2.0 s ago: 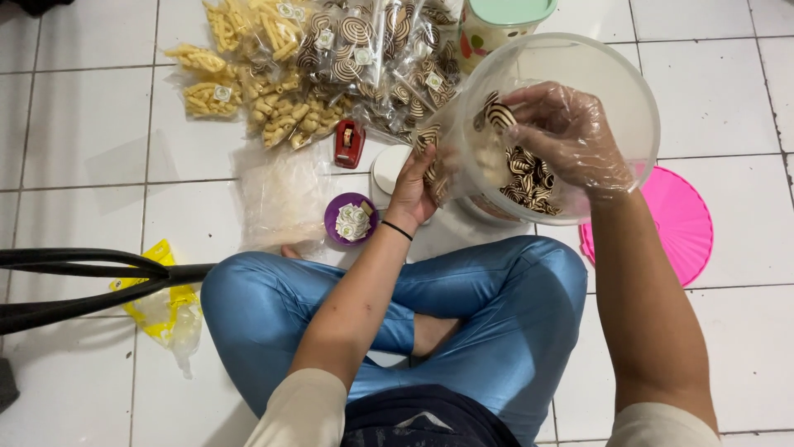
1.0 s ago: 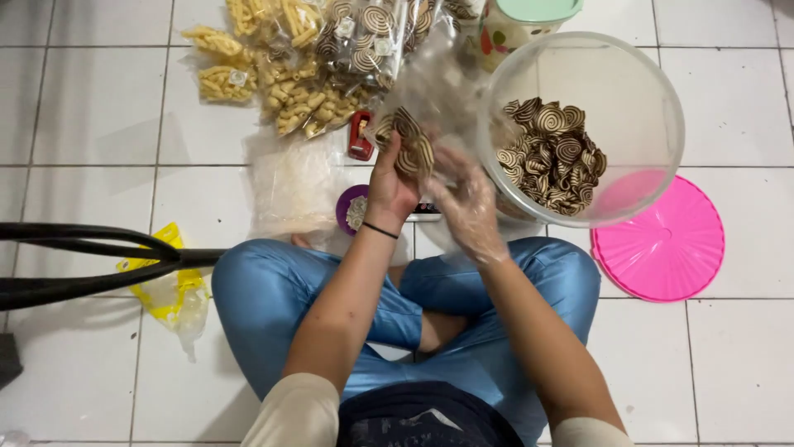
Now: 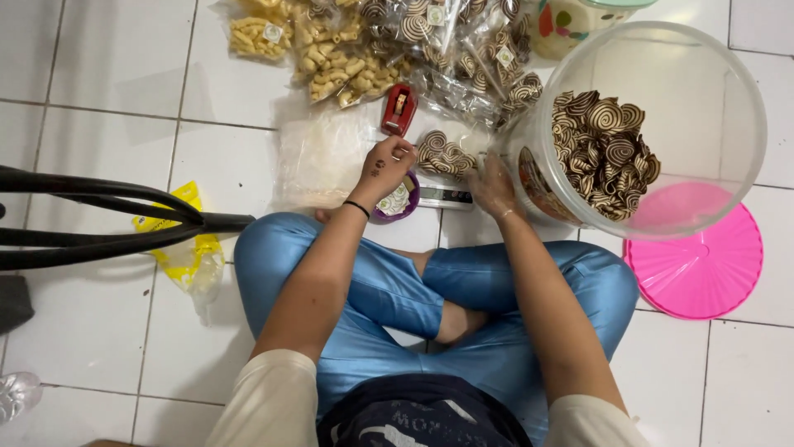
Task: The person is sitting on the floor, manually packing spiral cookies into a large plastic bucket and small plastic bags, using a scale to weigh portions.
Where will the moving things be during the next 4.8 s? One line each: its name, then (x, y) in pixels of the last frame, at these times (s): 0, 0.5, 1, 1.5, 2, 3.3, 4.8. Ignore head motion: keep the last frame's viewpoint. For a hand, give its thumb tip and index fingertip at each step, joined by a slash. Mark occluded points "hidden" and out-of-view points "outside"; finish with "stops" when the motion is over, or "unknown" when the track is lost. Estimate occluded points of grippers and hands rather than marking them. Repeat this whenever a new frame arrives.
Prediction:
small clear plastic bag of spiral cookies: (449, 149) (449, 150) (448, 144) (506, 122) (594, 115) (612, 113) (517, 121)
left hand: (416, 154)/(412, 150) (418, 157)/(414, 154) (423, 152)/(417, 158) (482, 107)/(491, 99) (576, 89)/(577, 82) (620, 90)/(590, 76) (453, 107)/(455, 84)
right hand: (469, 176)/(488, 158) (470, 164)/(483, 152) (468, 154)/(468, 148) (596, 130)/(642, 100) (694, 124)/(681, 105) (627, 120)/(629, 120) (591, 110)/(579, 120)

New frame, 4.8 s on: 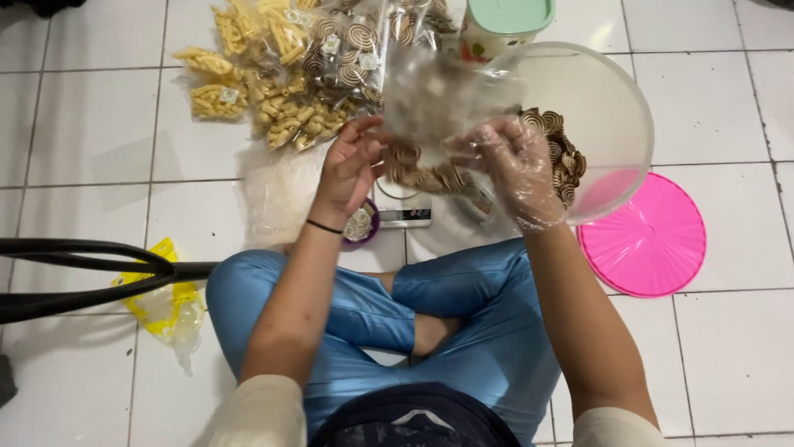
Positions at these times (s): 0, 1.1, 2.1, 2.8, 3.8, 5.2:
small clear plastic bag of spiral cookies: (432, 147) (399, 176) (399, 175) (394, 163) (435, 157) (496, 107)
left hand: (378, 141)/(378, 122) (361, 176)/(357, 164) (364, 182)/(366, 178) (369, 177)/(374, 187) (417, 145)/(416, 138) (470, 97)/(472, 83)
right hand: (483, 129)/(478, 139) (413, 170)/(417, 169) (432, 197)/(438, 186) (411, 163)/(413, 161) (503, 166)/(499, 152) (590, 155)/(598, 144)

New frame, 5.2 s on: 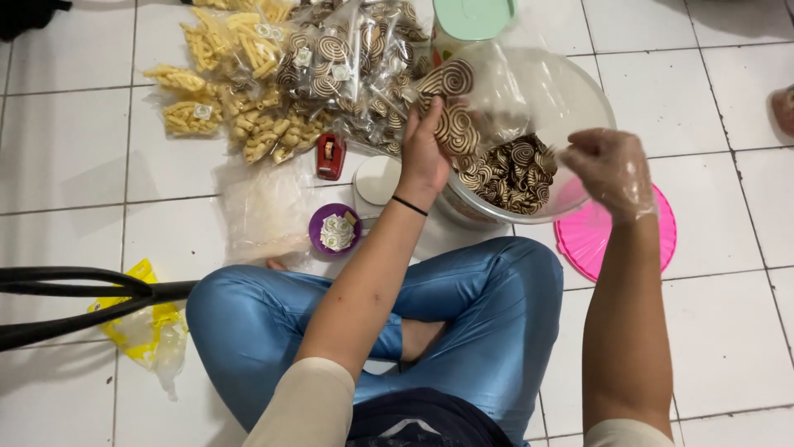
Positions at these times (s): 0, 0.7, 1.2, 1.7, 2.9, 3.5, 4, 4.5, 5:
small clear plastic bag of spiral cookies: (464, 109) (383, 167) (385, 180) (383, 179) (383, 179) (381, 200) (386, 205) (389, 210) (389, 214)
left hand: (437, 100)/(440, 87) (344, 167)/(350, 161) (353, 192)/(351, 185) (346, 189)/(345, 184) (360, 194)/(360, 191) (369, 187)/(362, 176) (361, 187)/(366, 188) (370, 200)/(372, 195) (369, 193)/(372, 195)
right hand: (557, 153)/(564, 142) (412, 168)/(408, 168) (406, 178)/(405, 178) (420, 205)/(418, 186) (401, 179)/(425, 154) (396, 205)/(390, 198) (406, 212)/(407, 205) (403, 197)/(405, 195) (403, 205)/(418, 208)

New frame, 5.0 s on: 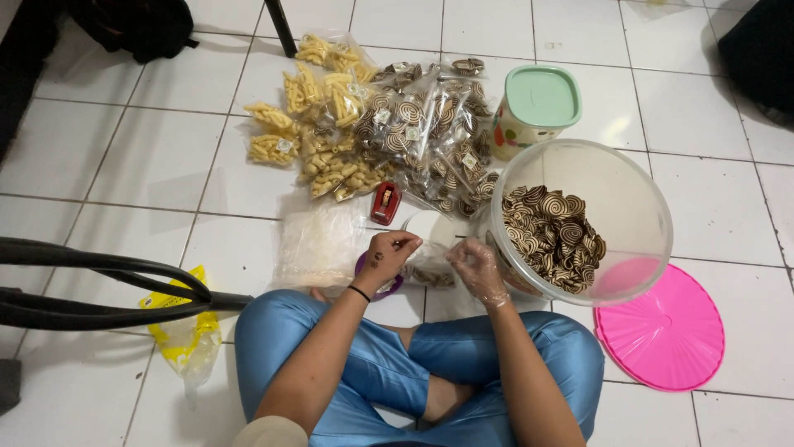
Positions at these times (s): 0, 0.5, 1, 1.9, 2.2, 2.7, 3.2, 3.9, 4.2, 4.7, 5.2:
small clear plastic bag of spiral cookies: (432, 263) (429, 257) (427, 259) (423, 253) (424, 254) (426, 255) (427, 259) (424, 259) (422, 257) (425, 236) (416, 244)
left hand: (417, 240)/(419, 242) (421, 239)/(423, 242) (414, 254)/(408, 257) (407, 237)/(420, 236) (409, 239)/(422, 239) (413, 241)/(425, 243) (413, 238)/(427, 237) (403, 238)/(395, 243) (418, 245)/(407, 250) (396, 208)/(407, 222) (391, 211)/(403, 225)
right hand: (446, 257)/(460, 262) (444, 255)/(447, 251) (442, 260)/(444, 258) (415, 264)/(428, 248) (418, 264)/(423, 246) (426, 261)/(427, 250) (428, 280)/(431, 266) (446, 271)/(460, 271) (429, 269)/(433, 260) (458, 229)/(449, 229) (446, 229)/(446, 205)

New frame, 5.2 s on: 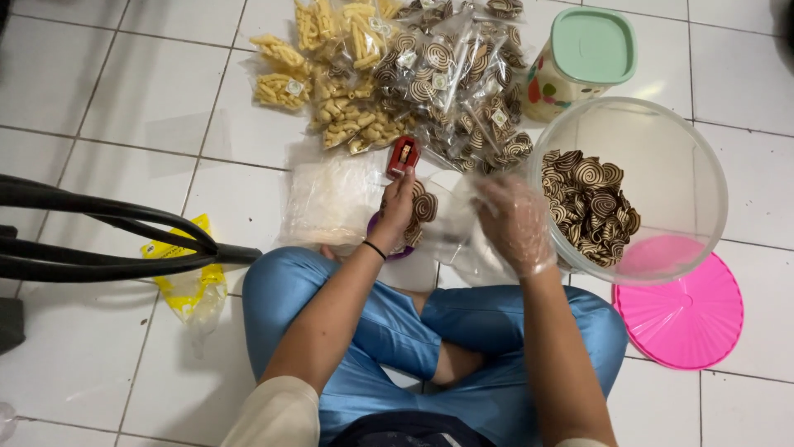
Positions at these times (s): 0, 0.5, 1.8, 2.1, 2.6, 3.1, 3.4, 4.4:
small clear plastic bag of spiral cookies: (437, 211) (425, 206) (401, 183) (347, 164) (362, 163) (362, 165) (366, 164) (386, 177)
left hand: (410, 173)/(421, 189) (387, 165)/(406, 187) (369, 163)/(379, 173) (310, 146)/(331, 155) (323, 148)/(341, 159) (326, 151)/(346, 161) (329, 151)/(351, 160) (347, 148)/(370, 165)
right hand: (474, 197)/(478, 171) (458, 218)/(468, 195) (478, 179)/(472, 161) (409, 223)/(404, 212) (386, 233)/(394, 221) (395, 217)/(402, 216) (395, 214)/(400, 220) (415, 178)/(424, 175)

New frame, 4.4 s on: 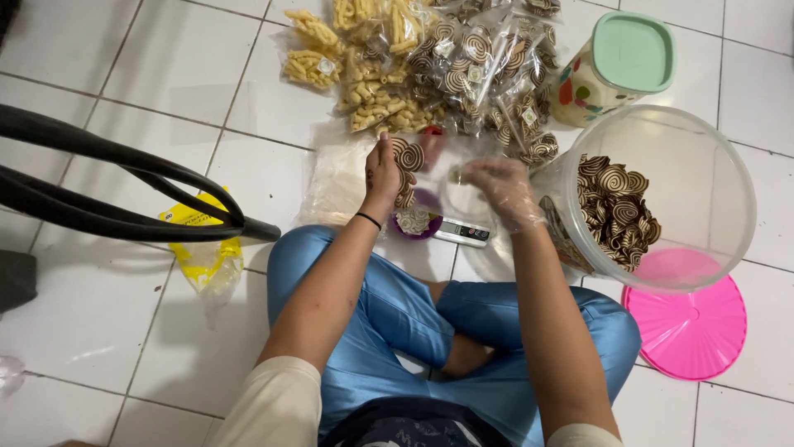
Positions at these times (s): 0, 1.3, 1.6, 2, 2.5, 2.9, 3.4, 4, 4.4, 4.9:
small clear plastic bag of spiral cookies: (422, 166) (429, 187) (439, 200) (469, 211) (468, 214) (460, 216) (459, 220) (461, 223) (471, 216) (471, 215)
left hand: (384, 134)/(404, 153) (421, 158)/(422, 172) (443, 174)/(454, 197) (456, 180)/(464, 174) (448, 184)/(453, 193) (443, 175)/(448, 185) (439, 167)/(449, 176) (444, 176)/(438, 202) (462, 194)/(466, 197) (456, 195)/(463, 191)
right hand: (455, 170)/(462, 168) (485, 173)/(507, 111) (470, 181)/(477, 182) (504, 187)/(513, 194) (507, 206)/(501, 205) (487, 214)/(484, 217) (488, 216)/(488, 223) (503, 212)/(499, 216) (503, 213)/(503, 202) (503, 213)/(501, 206)

